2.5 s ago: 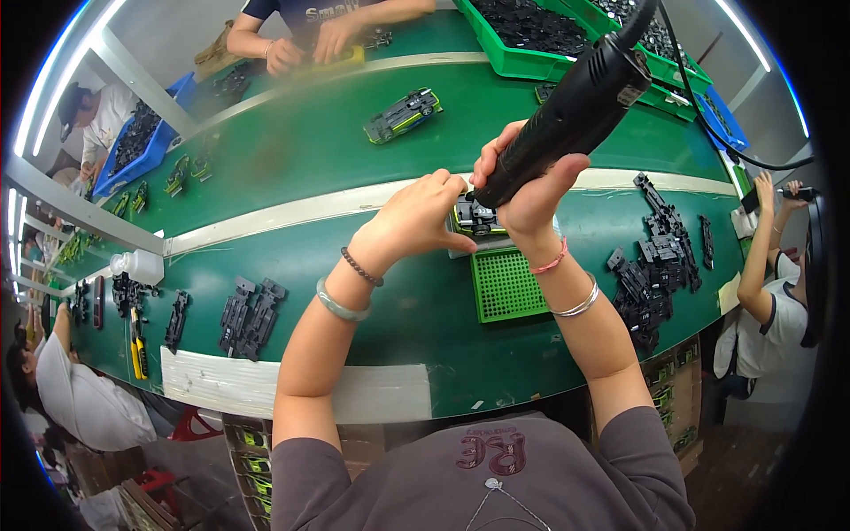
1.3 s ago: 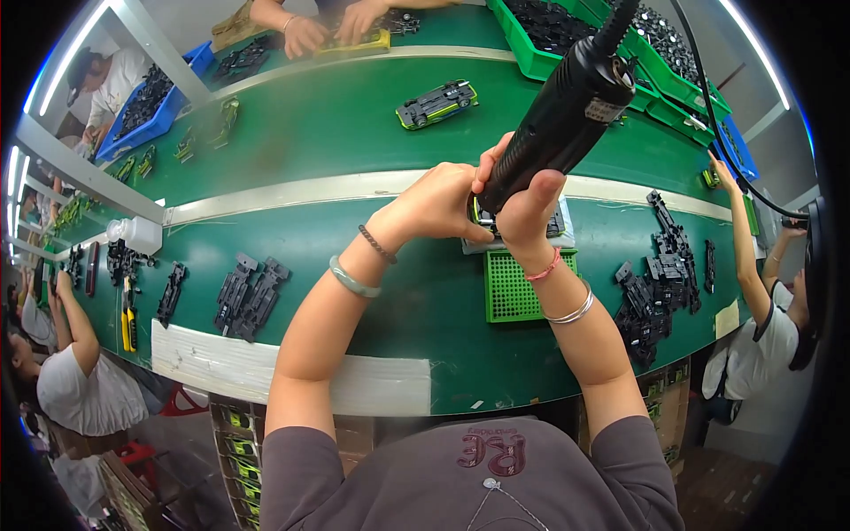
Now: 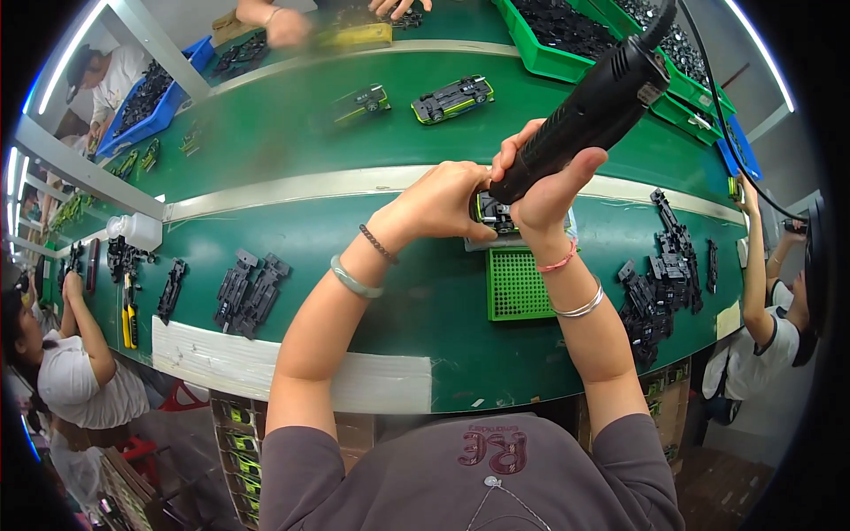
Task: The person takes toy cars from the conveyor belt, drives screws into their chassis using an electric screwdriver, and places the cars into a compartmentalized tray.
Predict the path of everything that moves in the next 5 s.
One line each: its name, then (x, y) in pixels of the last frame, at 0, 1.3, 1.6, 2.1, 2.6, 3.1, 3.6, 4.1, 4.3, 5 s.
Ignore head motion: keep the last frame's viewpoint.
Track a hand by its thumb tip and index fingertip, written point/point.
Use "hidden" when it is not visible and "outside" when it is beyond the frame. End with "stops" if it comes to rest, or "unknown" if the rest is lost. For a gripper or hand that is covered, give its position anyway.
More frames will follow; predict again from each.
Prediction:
black electric screwdriver: (582, 119) (672, 262) (669, 260) (674, 270) (670, 258) (676, 261) (686, 268) (674, 261) (677, 260) (703, 274)
lime green toy car: (499, 212) (180, 208) (134, 302) (146, 313) stops
lime green toy car: (360, 105) (360, 105) (360, 105) (360, 105) (391, 106) (530, 209) (535, 209) (544, 211) stops
left hand: (486, 236)/(482, 195) (201, 221)/(173, 205) (145, 313)/(125, 306) (264, 161)/(251, 136) (385, 132)/(382, 100) (508, 230)/(526, 195) (510, 233)/(528, 197) (509, 258)/(524, 242) (508, 268)/(506, 262) (549, 253)/(550, 239)
right hand: (612, 158)/(520, 142) (681, 292)/(643, 250) (679, 293)/(642, 249) (675, 308)/(643, 254) (634, 260)/(695, 230) (646, 258)/(687, 237) (683, 314)/(651, 247) (688, 328)/(619, 240) (693, 326)/(626, 240) (727, 350)/(684, 242)

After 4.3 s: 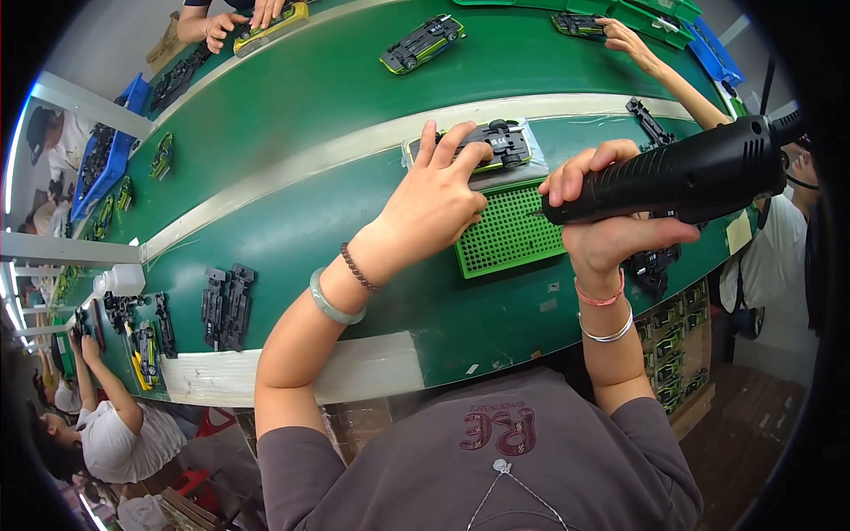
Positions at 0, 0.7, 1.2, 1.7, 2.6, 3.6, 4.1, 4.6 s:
black electric screwdriver: (668, 175) (704, 191) (699, 183) (661, 73) (563, 56) (688, 150) (692, 157) (677, 144)
left hand: (474, 218)/(469, 211) (508, 193)/(504, 177) (506, 199)/(513, 181) (473, 188)/(477, 144) (460, 181)/(469, 148) (523, 250)/(526, 242) (503, 178)/(507, 153) (502, 181)/(507, 153)
right hand: (702, 255)/(598, 160) (747, 285)/(670, 150) (736, 276)/(651, 145) (704, 132)/(585, 59) (595, 61)/(525, 77) (719, 220)/(629, 128) (745, 265)/(655, 120) (720, 245)/(601, 110)

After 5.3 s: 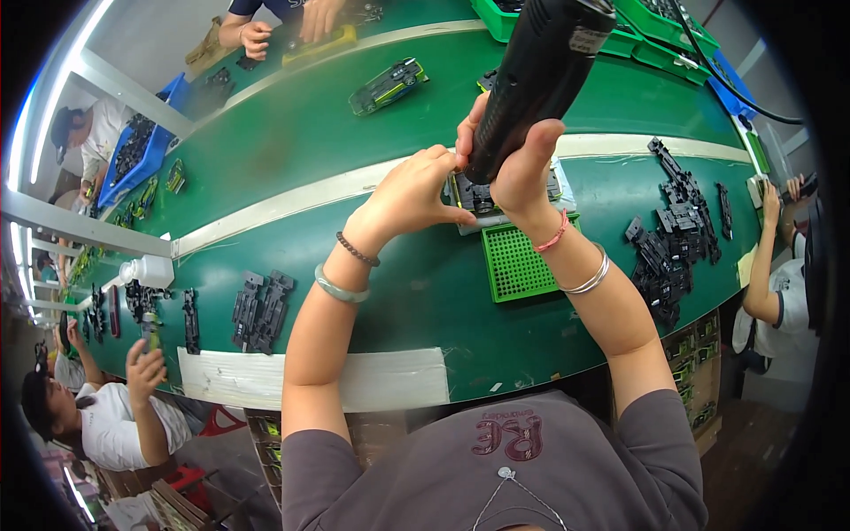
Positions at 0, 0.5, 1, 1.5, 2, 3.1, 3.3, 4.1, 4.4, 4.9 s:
black electric screwdriver: (538, 80) (480, 85) (680, 111) (690, 230) (691, 235) (677, 215) (686, 212) (688, 245) (679, 241) (679, 242)
lime green toy car: (489, 194) (498, 189) (471, 160) (313, 153) (470, 112) (187, 361) (203, 400) hidden hidden hidden
lime green toy car: (389, 86) (389, 86) (389, 86) (389, 86) (389, 86) (389, 86) (389, 86) (389, 86) (389, 86) (445, 72)
left hand: (470, 219)/(465, 169) (468, 216)/(460, 165) (443, 185)/(437, 136) (321, 160)/(318, 134) (464, 128)/(465, 103) (190, 373)/(175, 359) (204, 407)/(194, 402) (238, 402)/(230, 404) (204, 220)/(191, 210) (438, 95)/(431, 74)
right hand: (572, 135)/(470, 120) (498, 110)/(451, 137) (708, 176)/(595, 116) (699, 269)/(649, 226) (701, 276)/(652, 228) (689, 253)/(640, 205) (699, 243)/(648, 198) (690, 288)/(646, 227) (678, 291)/(638, 231) (689, 287)/(638, 234)

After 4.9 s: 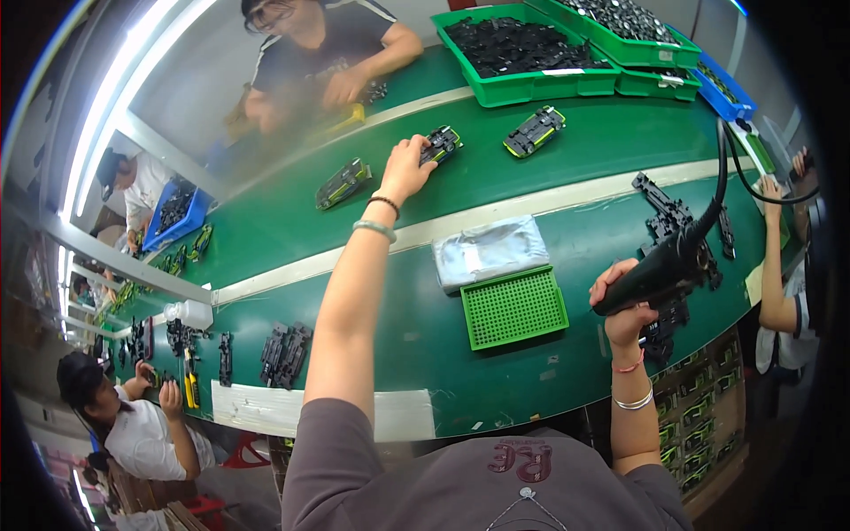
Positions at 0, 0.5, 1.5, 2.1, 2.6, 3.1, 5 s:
black electric screwdriver: (651, 276) (656, 264) (547, 263) (554, 263) (612, 279) (641, 293) (539, 159)
lime green toy car: (437, 145) (493, 245) (487, 247) stops
left hand: (433, 166)/(425, 148) (484, 269)/(483, 240) (485, 266)/(486, 240) (485, 267)/(485, 240) (483, 277)/(488, 253) (514, 299)/(510, 288) (475, 270)/(482, 242)
right hand: (660, 320)/(612, 275) (665, 314)/(618, 269) (572, 320)/(492, 280) (574, 322)/(499, 279) (642, 352)/(545, 262) (671, 376)/(583, 261) (555, 164)/(515, 186)

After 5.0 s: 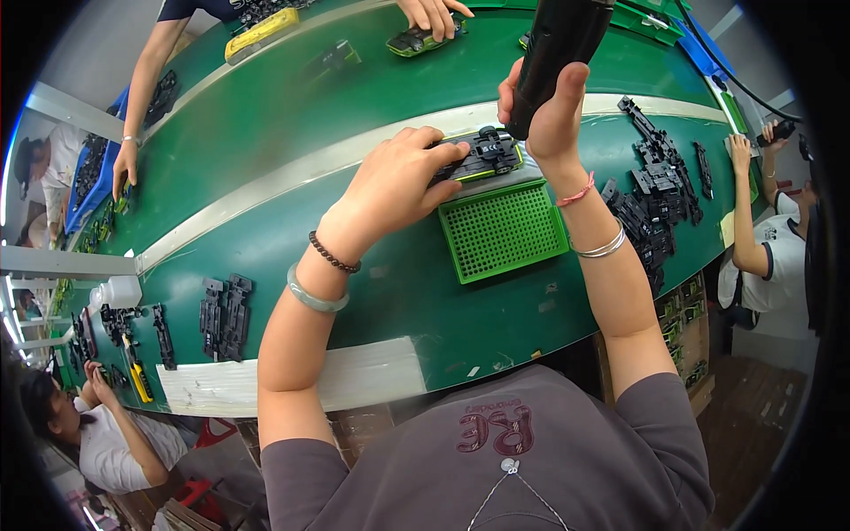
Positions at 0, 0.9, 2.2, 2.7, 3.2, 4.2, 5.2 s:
black electric screwdriver: (555, 56) (559, 168) (453, 43) (473, 43) (459, 51) (692, 166) (660, 185)
lime green toy car: (471, 157) (465, 159) (440, 168) (440, 169) (440, 172) (303, 116) (475, 82)
left hand: (454, 185)/(462, 151) (454, 183)/(465, 148) (422, 193)/(413, 147) (423, 195)/(421, 142) (424, 198)/(414, 151) (278, 136)/(272, 91) (462, 97)/(461, 73)
right hand: (585, 64)/(513, 85) (595, 239)/(479, 195) (490, 103)/(399, 103) (513, 110)/(406, 102) (493, 115)/(400, 109) (710, 224)/(625, 147) (672, 229)/(613, 183)

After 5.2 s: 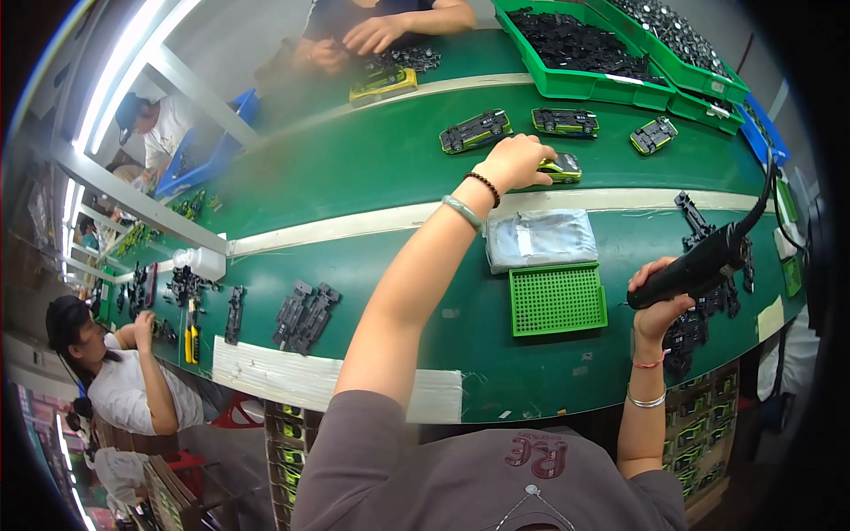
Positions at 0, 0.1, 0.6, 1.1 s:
black electric screwdriver: (691, 269) (688, 273) (689, 252) (688, 239)
lime green toy car: (554, 169) (539, 168) (220, 304) (294, 386)
left hand: (542, 180)/(545, 158) (519, 181)/(525, 158) (223, 328)/(203, 311) (283, 386)/(279, 391)
right hand: (694, 308)/(654, 268) (696, 310)/(654, 267) (708, 281)/(661, 244) (703, 259)/(660, 233)

